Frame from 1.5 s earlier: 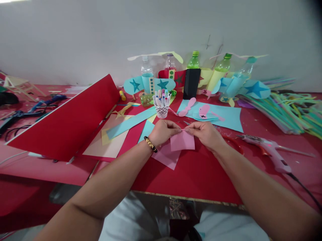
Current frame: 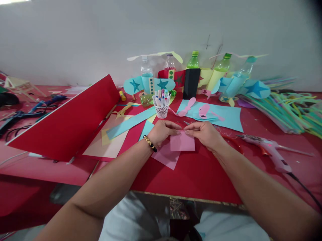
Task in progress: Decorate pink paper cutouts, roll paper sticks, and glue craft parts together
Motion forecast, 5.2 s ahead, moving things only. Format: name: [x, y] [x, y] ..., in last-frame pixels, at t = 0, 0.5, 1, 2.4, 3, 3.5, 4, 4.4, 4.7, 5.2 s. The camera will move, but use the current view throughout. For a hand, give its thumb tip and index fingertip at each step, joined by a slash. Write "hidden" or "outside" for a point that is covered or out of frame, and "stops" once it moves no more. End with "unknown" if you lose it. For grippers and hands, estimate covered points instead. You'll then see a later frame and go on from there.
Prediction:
pink paper sheet / rolled stick: [183, 141] [183, 141] [185, 141] [184, 141] [183, 141] [183, 140] [184, 140] [184, 144] [181, 146] [181, 148]
left hand: [182, 133]/[181, 129] [182, 134]/[178, 132] [182, 132]/[178, 132] [183, 132]/[182, 130] [184, 132]/[181, 132] [184, 131]/[181, 131] [184, 131]/[182, 131] [182, 135]/[178, 140] [179, 136]/[178, 140] [177, 140]/[179, 140]
right hand: [185, 132]/[183, 130] [185, 132]/[184, 131] [185, 131]/[183, 131] [185, 131]/[182, 130] [184, 132]/[182, 131] [184, 131]/[183, 132] [185, 131]/[184, 132] [184, 135]/[182, 137] [185, 137]/[181, 138] [186, 141]/[182, 143]

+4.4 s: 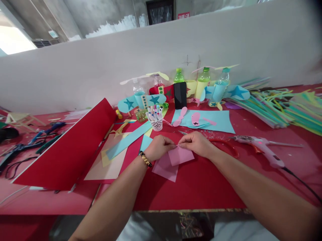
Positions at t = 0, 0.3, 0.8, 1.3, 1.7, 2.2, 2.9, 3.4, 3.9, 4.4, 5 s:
pink paper sheet / rolled stick: [181, 155] [179, 156] [179, 159] [180, 159] [179, 159] [180, 160] [181, 160] [180, 161] [180, 160] stops
left hand: [177, 146]/[175, 151] [176, 147]/[175, 151] [174, 151]/[176, 150] [176, 152]/[177, 151] [176, 151]/[177, 151] [177, 152]/[177, 151] stops
right hand: [179, 145]/[178, 147] [181, 147]/[178, 149] [183, 151]/[180, 153] [183, 151]/[180, 153] [181, 151]/[179, 153] [182, 152]/[180, 154] stops

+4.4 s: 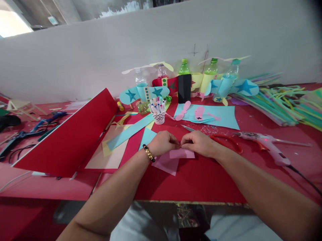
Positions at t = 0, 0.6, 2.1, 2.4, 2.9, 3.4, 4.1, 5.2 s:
pink paper sheet / rolled stick: [182, 153] [182, 152] [181, 150] [180, 151] [180, 150] [180, 149] [180, 149] [192, 162]
left hand: [180, 147]/[179, 147] [178, 147]/[179, 147] [179, 147]/[178, 147] [178, 149]/[177, 148] [178, 148]/[178, 148] [178, 148]/[178, 147] [178, 150]/[178, 149] [190, 169]/[192, 158]
right hand: [183, 146]/[182, 148] [183, 146]/[183, 149] [182, 146]/[182, 149] [182, 148]/[181, 149] [182, 147]/[182, 150] [182, 147]/[182, 150] [181, 149]/[181, 150] [200, 155]/[196, 157]

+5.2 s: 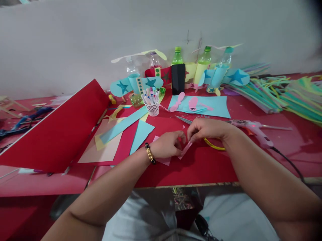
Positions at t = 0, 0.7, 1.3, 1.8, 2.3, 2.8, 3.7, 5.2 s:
pink paper sheet / rolled stick: [186, 149] [189, 163] [189, 182] [189, 182] [188, 178] [187, 175] [187, 177] [186, 169]
pink hot glue gun: [254, 127] [254, 127] [254, 127] [254, 127] [254, 127] [254, 127] hidden [218, 163]
left hand: [184, 156]/[186, 146] [187, 171]/[188, 161] [186, 195]/[187, 179] [184, 187]/[189, 176] [188, 184]/[191, 177] [187, 183]/[191, 176] [187, 184]/[192, 176] [185, 174]/[190, 168]
right hand: [193, 142]/[190, 144] [194, 153]/[189, 154] [191, 172]/[188, 171] [191, 171]/[189, 168] [190, 166]/[186, 166] [204, 125]/[200, 124] unknown

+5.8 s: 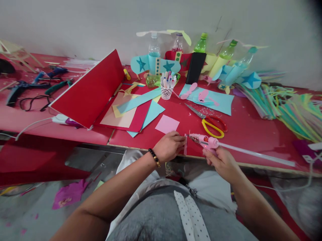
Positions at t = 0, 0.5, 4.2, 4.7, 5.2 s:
pink hot glue gun: [208, 142] [208, 142] hidden [209, 156] [227, 152]

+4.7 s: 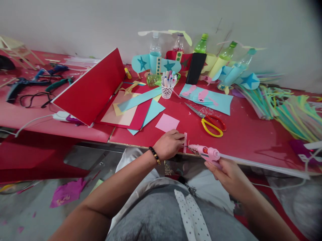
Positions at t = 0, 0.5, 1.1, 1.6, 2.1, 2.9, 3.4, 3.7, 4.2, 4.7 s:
pink paper sheet / rolled stick: [185, 143] [185, 143] [185, 143] [186, 143] [186, 143] [187, 143] [187, 143] [187, 143] [188, 143] [192, 142]
pink hot glue gun: [208, 153] [226, 149] [247, 144] [250, 138] [244, 129] stops

